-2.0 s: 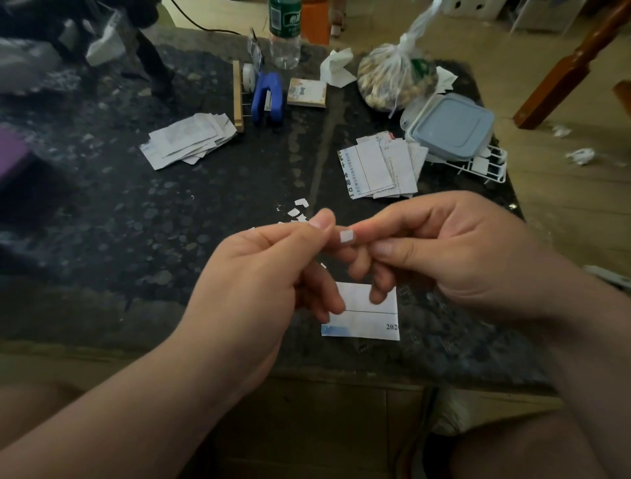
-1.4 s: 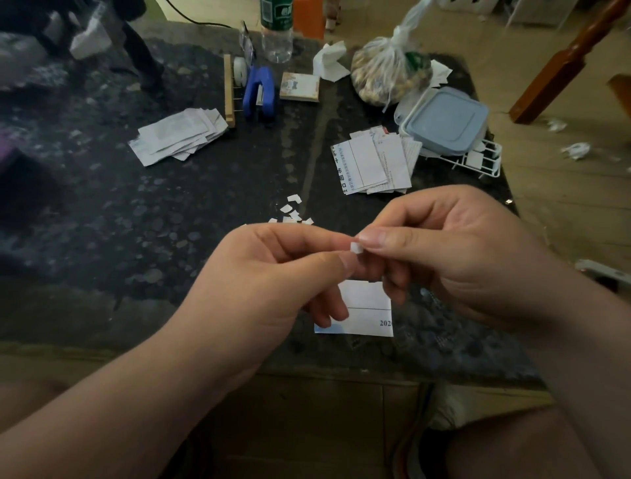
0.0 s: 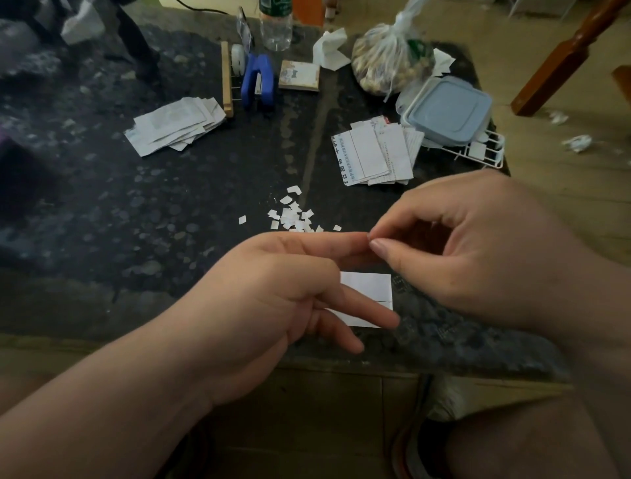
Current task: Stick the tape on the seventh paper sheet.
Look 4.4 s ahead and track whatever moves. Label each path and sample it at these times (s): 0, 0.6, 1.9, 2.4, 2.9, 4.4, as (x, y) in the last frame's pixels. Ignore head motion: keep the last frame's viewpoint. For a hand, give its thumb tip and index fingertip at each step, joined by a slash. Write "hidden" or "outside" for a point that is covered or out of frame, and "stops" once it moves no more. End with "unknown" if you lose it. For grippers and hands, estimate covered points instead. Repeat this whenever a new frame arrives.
white printed paper sheet with green back: (363, 297) (363, 297) (363, 297) (363, 297) (363, 297) (341, 305)
small white piece of tape: (369, 238) (364, 240) (366, 238) (360, 238) (333, 236) hidden
left hand: (340, 289)/(372, 258) (346, 292)/(369, 250) (348, 295)/(366, 263) (345, 300)/(366, 260) (306, 296)/(342, 256) (266, 245)/(266, 270)
right hand: (370, 243)/(363, 249) (369, 247)/(358, 253) (371, 245)/(359, 249) (364, 244)/(357, 254) (336, 234)/(339, 244) (323, 311)/(328, 261)

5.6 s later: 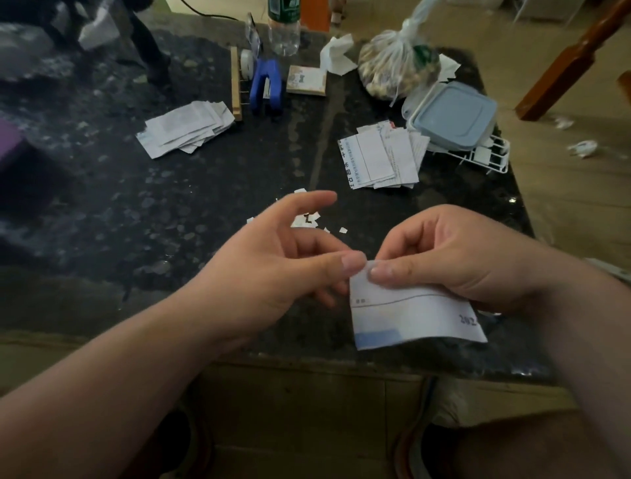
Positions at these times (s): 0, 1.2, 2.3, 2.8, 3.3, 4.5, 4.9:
white printed paper sheet with green back: (414, 308) (404, 287) (401, 252) (342, 179) (342, 205) (386, 269) (351, 245)
left hand: (368, 271)/(340, 197) (348, 267)/(365, 236) (359, 258)/(353, 267) (321, 215)/(334, 216) (321, 225)/(337, 224) (344, 213)/(342, 221) (320, 224)/(322, 241)
right hand: (376, 273)/(371, 278) (379, 252)/(357, 270) (367, 257)/(356, 271) (376, 165)/(385, 171) (333, 221)/(339, 218) (368, 210)/(364, 221) (370, 204)/(364, 233)

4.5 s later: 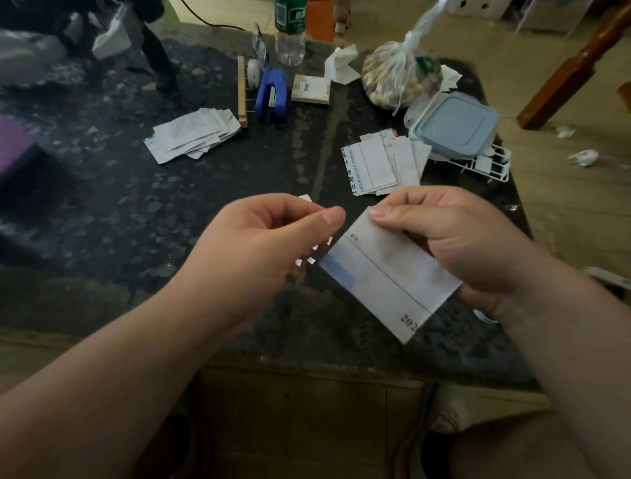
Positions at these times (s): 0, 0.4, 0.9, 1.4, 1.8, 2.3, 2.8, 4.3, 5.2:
white printed paper sheet with green back: (388, 275) (353, 252) (363, 295) (350, 311) stops
white tape roll: hidden hidden hidden (417, 261) (391, 232) (363, 229) (351, 243) (347, 232) (405, 240)
left hand: (348, 220)/(345, 227) (324, 230)/(326, 247) (263, 183)/(267, 199) (303, 185)/(309, 221) (309, 184)/(301, 246) (350, 224)/(352, 210) (354, 213)/(359, 210) (293, 171)/(295, 175) (345, 253)/(356, 253)
right hand: (371, 217)/(367, 228) (372, 211)/(367, 239) (375, 274)/(391, 285) (397, 243)/(417, 241) (394, 235)/(397, 249) (371, 226)/(372, 246) (357, 212)/(335, 218) (312, 254)/(317, 268) (390, 245)/(397, 224)

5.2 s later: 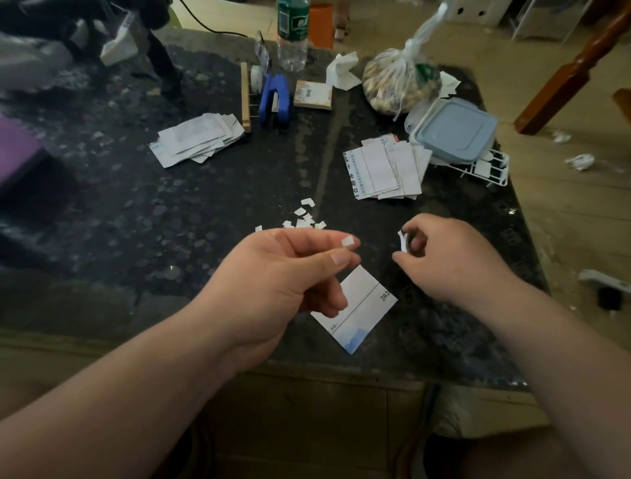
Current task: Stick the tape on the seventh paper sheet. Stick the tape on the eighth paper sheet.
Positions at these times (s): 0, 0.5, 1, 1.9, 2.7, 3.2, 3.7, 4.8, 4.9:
small white piece of tape: (348, 241) (366, 262) (376, 265) (373, 264) (370, 269) (374, 274) stops
left hand: (352, 256)/(362, 255) (373, 279)/(385, 282) (380, 278)/(394, 287) (302, 190)/(403, 291) unknown
right hand: (393, 248)/(399, 227) (371, 250)/(369, 267) (381, 247)/(390, 281) (377, 269)/(372, 279) (374, 274)/(370, 283) (377, 278)/(368, 285) stops

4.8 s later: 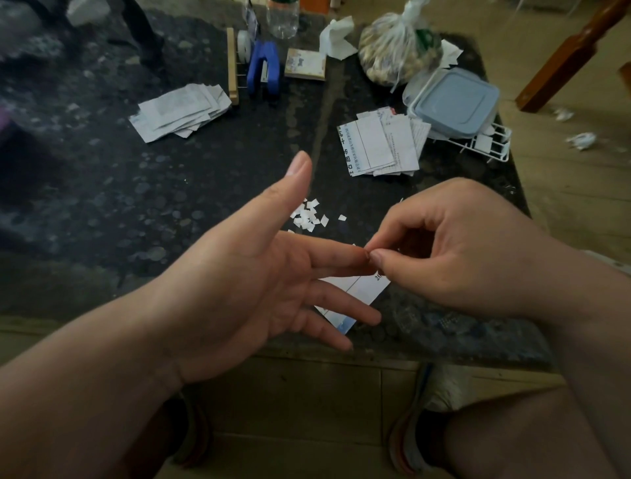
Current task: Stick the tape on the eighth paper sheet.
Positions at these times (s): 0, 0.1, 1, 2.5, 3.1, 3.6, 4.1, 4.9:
small white piece of tape: (368, 253) (367, 253) (365, 250) (324, 233) (269, 210) hidden hidden hidden
left hand: (309, 169)/(388, 274) (311, 168)/(390, 273) (307, 165)/(391, 261) (331, 247)/(333, 254) (270, 216)/(271, 223) (277, 224)/(277, 226) (265, 227)/(267, 222) (343, 268)/(341, 231)
right hand: (369, 257)/(364, 264) (366, 258)/(363, 264) (364, 250)/(367, 255) (323, 228)/(329, 244) (273, 212)/(269, 216) (296, 196)/(291, 203) (309, 200)/(305, 201) (350, 267)/(356, 273)

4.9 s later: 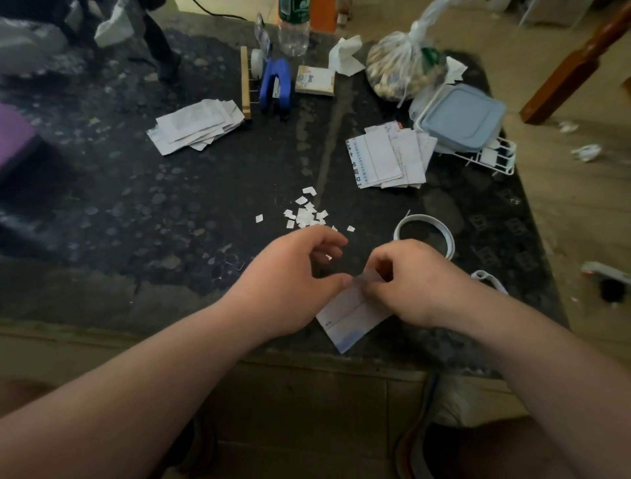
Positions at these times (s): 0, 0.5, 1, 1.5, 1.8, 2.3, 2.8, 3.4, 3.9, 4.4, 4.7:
white printed paper sheet with green back: (353, 314) (416, 279) (430, 267) (438, 273) (445, 274) (450, 262) (349, 234) (335, 237) (351, 253) (388, 228) (379, 268)
left hand: (352, 278)/(350, 243) (383, 252)/(369, 218) (357, 247)/(375, 220) (363, 249)/(376, 221) (370, 250)/(382, 224) (366, 242)/(366, 253) (324, 220)/(328, 227) (326, 225)/(310, 233) (322, 229)/(342, 237) (345, 219)/(345, 234) (364, 240)/(358, 262)
right hand: (359, 277)/(364, 283) (389, 227)/(382, 232) (396, 229)/(365, 242) (395, 237)/(370, 254) (397, 239)/(378, 260) (393, 230)/(396, 273) (365, 210)/(374, 228) (331, 225)/(341, 229) (346, 219)/(345, 231) (392, 167)/(391, 185) (368, 213)/(357, 216)

